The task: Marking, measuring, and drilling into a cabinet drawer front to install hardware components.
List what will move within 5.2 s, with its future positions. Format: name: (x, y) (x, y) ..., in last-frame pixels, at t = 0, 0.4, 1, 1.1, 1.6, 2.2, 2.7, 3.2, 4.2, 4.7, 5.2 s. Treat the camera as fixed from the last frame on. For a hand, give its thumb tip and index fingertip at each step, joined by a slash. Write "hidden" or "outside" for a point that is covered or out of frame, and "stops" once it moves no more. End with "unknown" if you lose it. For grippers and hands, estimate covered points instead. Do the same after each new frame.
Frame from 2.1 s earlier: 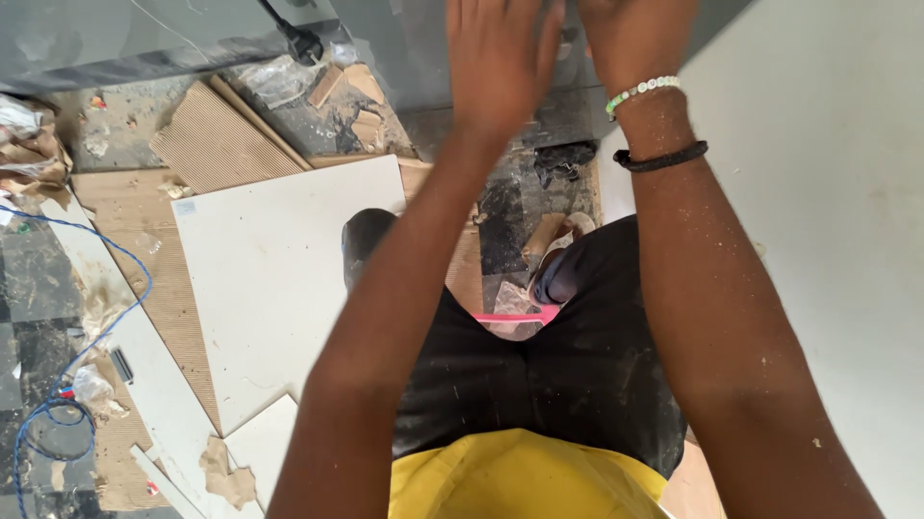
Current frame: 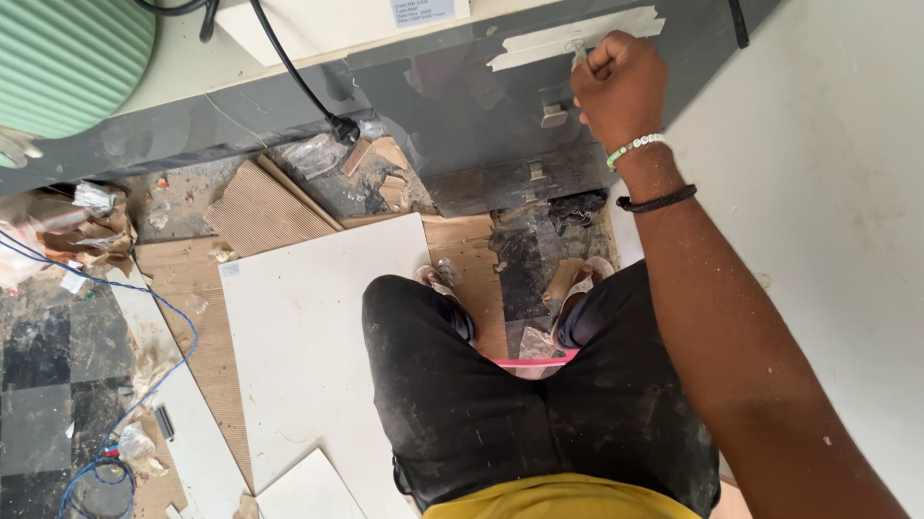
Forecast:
flat steel spade bit: (580, 56) (577, 57) (575, 95) (552, 176) (551, 303) (527, 302) (531, 307) (534, 311) (530, 316) (533, 315) (510, 308)
right hand: (576, 59)/(588, 77) (574, 57)/(585, 75) (567, 95)/(573, 109) (555, 163)/(552, 171) (558, 296)/(563, 303) (549, 280)/(544, 289) (548, 286)/(543, 290) (550, 287)/(567, 306) (546, 289)/(554, 304) (548, 289)/(559, 307) (523, 337)/(516, 331)

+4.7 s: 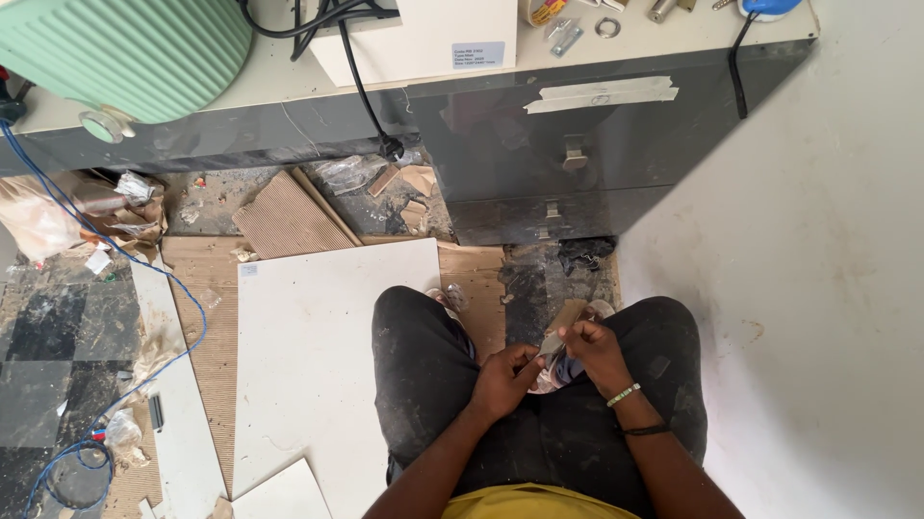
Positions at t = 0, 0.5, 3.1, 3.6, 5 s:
dark teal corded electric drill: (9, 98) (9, 98) (108, 434) (522, 398) (723, 256)
flat steel spade bit: (546, 350) (524, 341) hidden hidden outside
small twist drill bit: hidden hidden outside (466, 261) (866, 168)
left hand: (542, 361)/(540, 359) (539, 356)/(530, 355) (102, 434)/(113, 402) (474, 383)/(518, 359) (711, 13)/outside
right hand: (562, 328)/(570, 346) (534, 370)/(529, 363) unknown

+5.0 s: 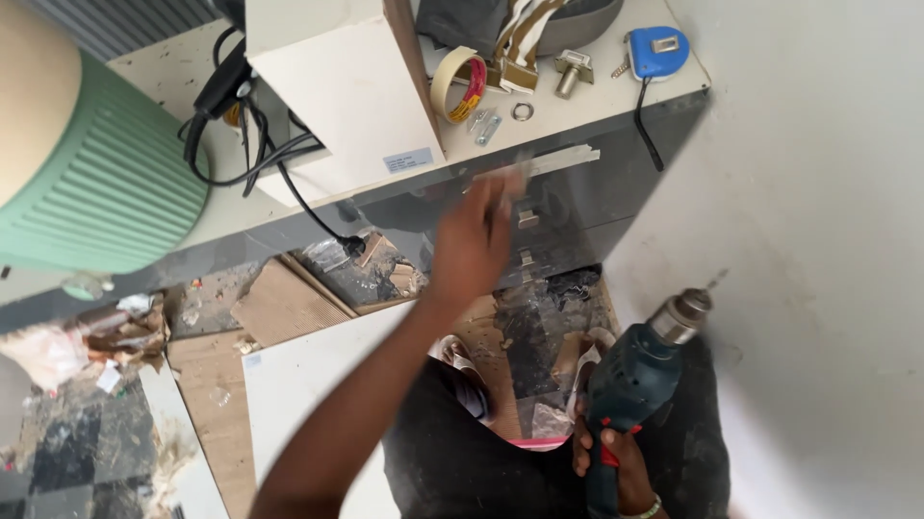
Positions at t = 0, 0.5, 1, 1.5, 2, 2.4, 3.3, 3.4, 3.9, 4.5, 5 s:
dark teal corded electric drill: (635, 375) (689, 427) (578, 482) (536, 493) (557, 468) (577, 439) (588, 432) (592, 441) (575, 454) (563, 453) (559, 449)
flat steel spade bit: (515, 176) (477, 188) (477, 188) (477, 188) (477, 188) (477, 188) (468, 251) (467, 258) (425, 358) (417, 360) (415, 355)
small twist drill bit: (716, 280) (749, 324) (468, 412) (414, 453) (437, 384) (458, 323) (480, 199) (480, 199) (480, 199) hidden hidden
left hand: (501, 207)/(509, 182) (641, 321)/(619, 257) (556, 433)/(549, 427) (494, 467)/(491, 452) (500, 404)/(502, 406) (471, 290)/(489, 294) (480, 153)/(477, 151) (464, 240)/(480, 229) (422, 344)/(435, 330) (410, 348)/(421, 334) (411, 345)/(422, 332)
right hand: (601, 425)/(578, 408) (655, 483)/(637, 456) outside/(599, 478) outside/(567, 502) (592, 514)/(578, 504) (607, 499)/(590, 488) (615, 495)/(599, 480) (616, 503)/(600, 487) (600, 518)/(575, 494) (588, 513)/(569, 494) (582, 512)/(568, 494)

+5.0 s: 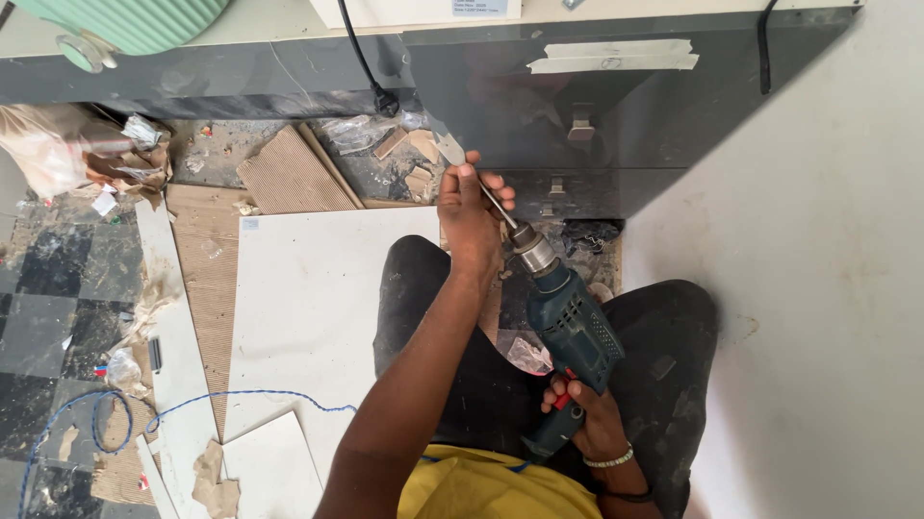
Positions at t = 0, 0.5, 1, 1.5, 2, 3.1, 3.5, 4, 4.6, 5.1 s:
dark teal corded electric drill: (572, 324) (578, 329) (617, 345) (635, 351) (644, 321) (633, 283) (634, 289) (656, 285) (662, 317) (654, 294)
flat steel spade bit: (474, 176) (500, 181) (585, 162) (608, 180) (666, 118) (626, 76) (621, 93) (648, 120) (645, 134) (644, 124)
left hand: (467, 166)/(482, 157) (501, 186)/(521, 189) (582, 185)/(600, 213) (612, 198)/(620, 223) (661, 160)/(664, 187) (632, 115)/(638, 146) (628, 123)/(642, 149) (687, 238)/(653, 209) (688, 238)/(679, 232) (674, 235)/(672, 226)
right hand: (574, 382)/(563, 363) (562, 386)/(564, 361) (579, 397)/(591, 371) (598, 419)/(605, 386) (589, 387)/(623, 349) (586, 361)/(608, 327) (587, 369)/(602, 337) (600, 362)/(622, 327) (615, 445)/(646, 402) (606, 376)/(654, 330)

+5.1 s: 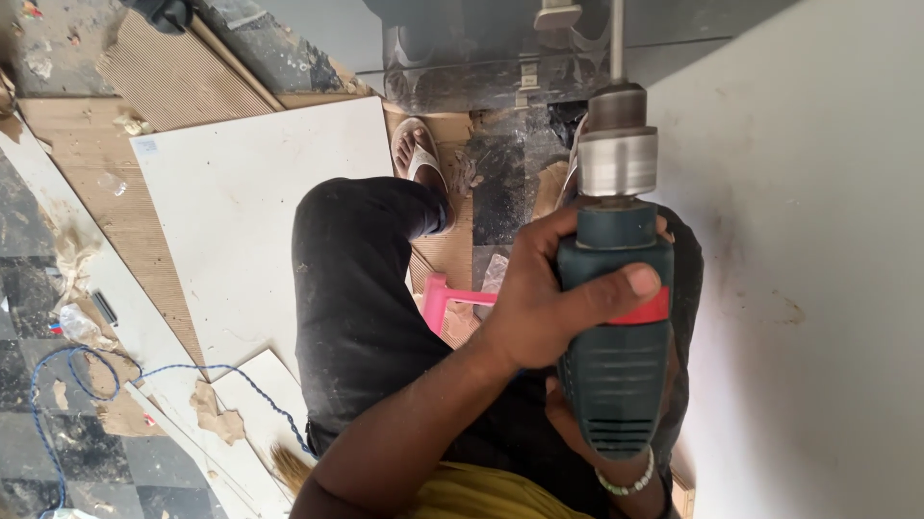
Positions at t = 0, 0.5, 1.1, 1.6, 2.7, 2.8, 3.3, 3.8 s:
dark teal corded electric drill: (616, 317) (606, 291) (593, 296) stops
flat steel spade bit: (618, 32) (603, 19) (590, 27) stops
left hand: (647, 283)/(649, 242) (630, 249)/(639, 210) (668, 119)/(643, 96) (670, 114)/(650, 84) (671, 46)/outside (670, 45)/outside (667, 42)/(624, 2) (675, 42)/(627, 1)
right hand: (554, 385)/(618, 335) (549, 361)/(645, 297) (537, 363)/(605, 311) (539, 368)/(566, 319) (532, 371)/(553, 327) (532, 372)/(550, 330) (531, 373)/(562, 322) (534, 374)/(556, 331)

